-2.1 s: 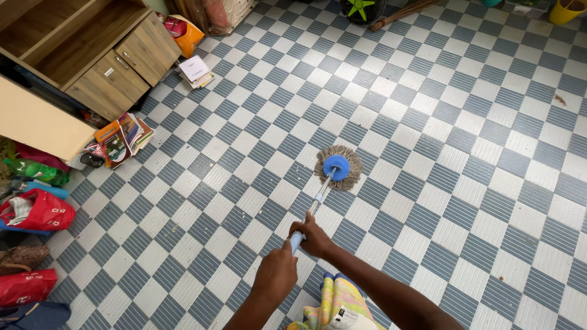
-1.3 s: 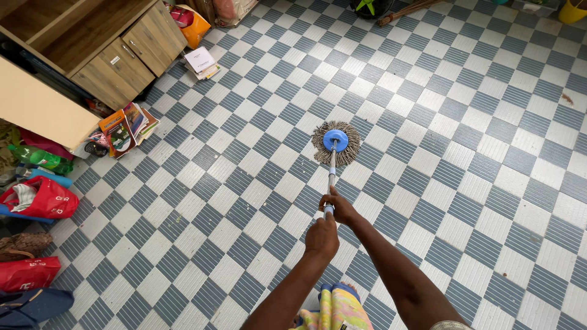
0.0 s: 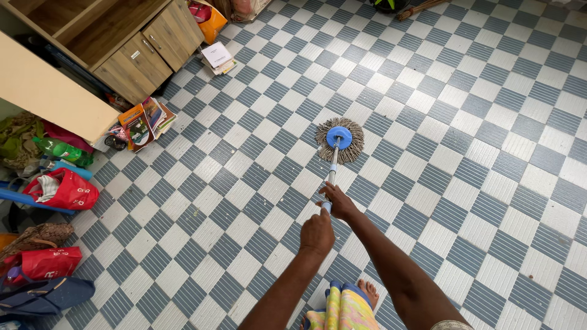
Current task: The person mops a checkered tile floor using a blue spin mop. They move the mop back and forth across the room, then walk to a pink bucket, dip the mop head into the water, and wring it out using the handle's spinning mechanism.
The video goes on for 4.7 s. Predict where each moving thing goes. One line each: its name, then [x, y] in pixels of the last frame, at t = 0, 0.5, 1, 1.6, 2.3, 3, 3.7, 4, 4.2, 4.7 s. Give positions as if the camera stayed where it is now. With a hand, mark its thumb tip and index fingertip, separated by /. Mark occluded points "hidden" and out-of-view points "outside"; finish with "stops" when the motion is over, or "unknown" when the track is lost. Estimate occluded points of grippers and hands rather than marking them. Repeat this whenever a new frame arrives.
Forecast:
blue spin mop: [337, 151] [326, 178] [350, 166] [359, 194] [382, 183] [404, 169] [415, 199] [427, 181] [434, 173] [427, 204]
left hand: [328, 224]/[321, 211] [294, 255]/[286, 240] [323, 253]/[320, 236] [311, 267]/[312, 250] [328, 251]/[334, 243] [353, 241]/[360, 228] [359, 256]/[369, 248] [371, 240]/[381, 228] [378, 233]/[388, 216] [360, 255]/[372, 239]
right hand: [316, 204]/[320, 194] [291, 228]/[298, 220] [318, 225]/[326, 221] [317, 236]/[321, 235] [333, 229]/[342, 222] [357, 216]/[364, 213] [362, 228]/[372, 227] [374, 214]/[384, 215] [380, 207]/[389, 205] [374, 230]/[380, 226]

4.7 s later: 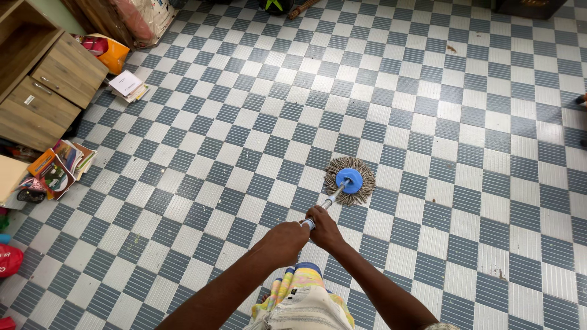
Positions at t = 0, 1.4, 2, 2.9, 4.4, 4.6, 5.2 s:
blue spin mop: [341, 188] [336, 193] [332, 187] [300, 179] [283, 203] [272, 225] [271, 197]
left hand: [290, 252]/[299, 234] [300, 264]/[301, 239] [287, 271]/[287, 247] [300, 256]/[293, 241] [265, 305]/[257, 278] outside/[240, 308] [273, 297]/[261, 274]
right hand: [305, 225]/[309, 219] [301, 234]/[308, 231] [294, 238]/[295, 227] [292, 230]/[295, 227] [268, 265]/[266, 258] [254, 288]/[251, 282] [265, 257]/[270, 255]

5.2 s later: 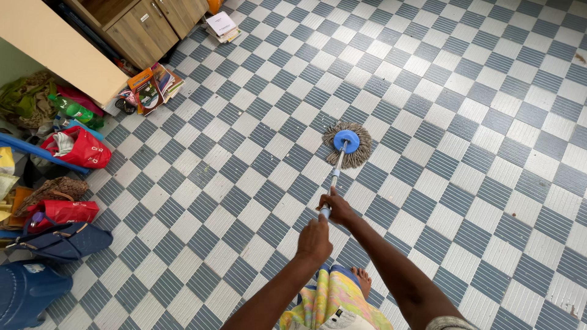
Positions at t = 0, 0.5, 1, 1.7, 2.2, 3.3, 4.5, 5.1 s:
blue spin mop: [342, 154] [331, 173] [323, 175] [340, 158] [347, 165] [332, 149] [307, 147] [297, 160]
left hand: [326, 240]/[320, 218] [297, 259]/[293, 234] [313, 262]/[304, 236] [344, 187]/[341, 187] [394, 226]/[395, 210] [370, 200]/[369, 194] [352, 203]/[351, 196] [346, 207]/[344, 205]
right hand: [318, 210]/[323, 209] [296, 231]/[300, 223] [302, 232]/[310, 228] [360, 209]/[364, 203] [405, 256]/[402, 239] [389, 226]/[389, 227] [365, 236]/[365, 235] [362, 244]/[355, 239]

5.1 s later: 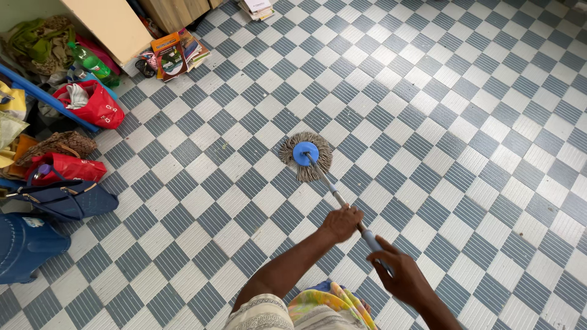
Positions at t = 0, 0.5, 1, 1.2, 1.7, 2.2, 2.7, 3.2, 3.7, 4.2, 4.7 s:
blue spin mop: [316, 166] [313, 148] [313, 171] [307, 161] [306, 146] [308, 182] [303, 153] [315, 193] [300, 162] [314, 195] [301, 165]
left hand: [356, 222]/[355, 220] [350, 209]/[348, 204] [361, 237]/[361, 224] [354, 221]/[353, 211] [341, 203]/[343, 197] [357, 247]/[360, 237] [332, 205]/[339, 195] [360, 250]/[358, 241] [329, 209]/[333, 196] [365, 259]/[360, 249] [333, 222]/[336, 209]
right hand: [373, 267]/[366, 260] [359, 247]/[354, 239] [377, 279]/[370, 272] [369, 261]/[362, 255] [353, 241]/[347, 231] [369, 288]/[363, 280] [344, 243]/[340, 238] [378, 290]/[369, 284] [342, 242]/[336, 237] [382, 301]/[373, 295] [344, 257]/[339, 258]

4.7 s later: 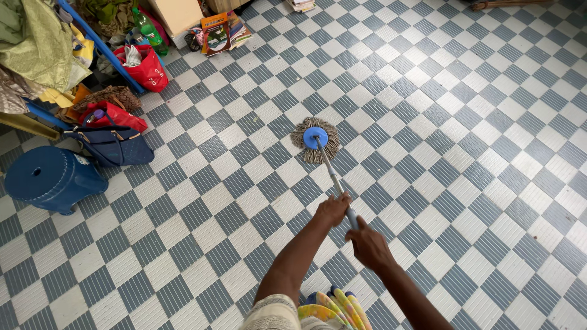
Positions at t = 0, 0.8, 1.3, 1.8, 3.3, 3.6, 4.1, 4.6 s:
blue spin mop: [323, 151] [316, 177] [321, 156] [317, 186] [307, 174] [304, 179] [318, 195] [349, 169]
left hand: [345, 210]/[350, 199] [346, 232]/[347, 222] [340, 210]/[349, 200] [343, 263]/[348, 241] [299, 235]/[294, 221] [284, 236]/[279, 222] [286, 248]/[287, 228] [332, 232]/[327, 210]
right hand: [354, 240]/[349, 240] [349, 261]/[344, 258] [343, 235]/[341, 238] [345, 292]/[339, 286] [289, 219]/[292, 213] [273, 216]/[285, 219] [280, 224]/[287, 226] [317, 207]/[326, 206]

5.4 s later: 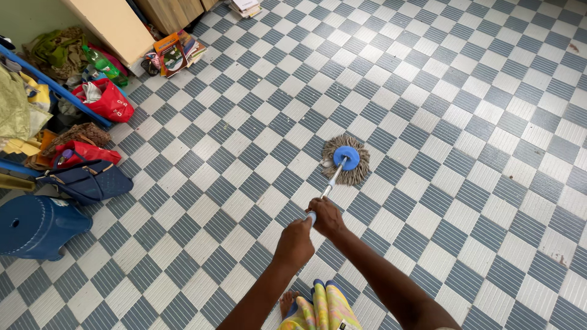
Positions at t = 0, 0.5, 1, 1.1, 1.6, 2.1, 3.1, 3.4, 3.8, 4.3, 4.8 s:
blue spin mop: [339, 170] [346, 171] [358, 170] [364, 164] [367, 183] [380, 180] [397, 192] [414, 176] [412, 203] [435, 183] [427, 200]
left hand: [305, 237]/[309, 218] [311, 250]/[318, 227] [309, 238]/[319, 219] [317, 232]/[325, 215] [317, 263]/[329, 241] [330, 261]/[343, 240] [338, 269]/[344, 259] [351, 254]/[367, 236] [335, 287]/[362, 266] [367, 244]/[383, 234] [345, 260]/[365, 249]
right hand: [310, 214]/[310, 212] [318, 219]/[322, 219] [321, 214]/[324, 213] [327, 210]/[330, 209] [330, 231]/[333, 228] [344, 230]/[343, 228] [350, 245]/[351, 240] [366, 227]/[369, 220] [362, 253]/[363, 247] [384, 225]/[384, 222] [368, 235]/[373, 232]

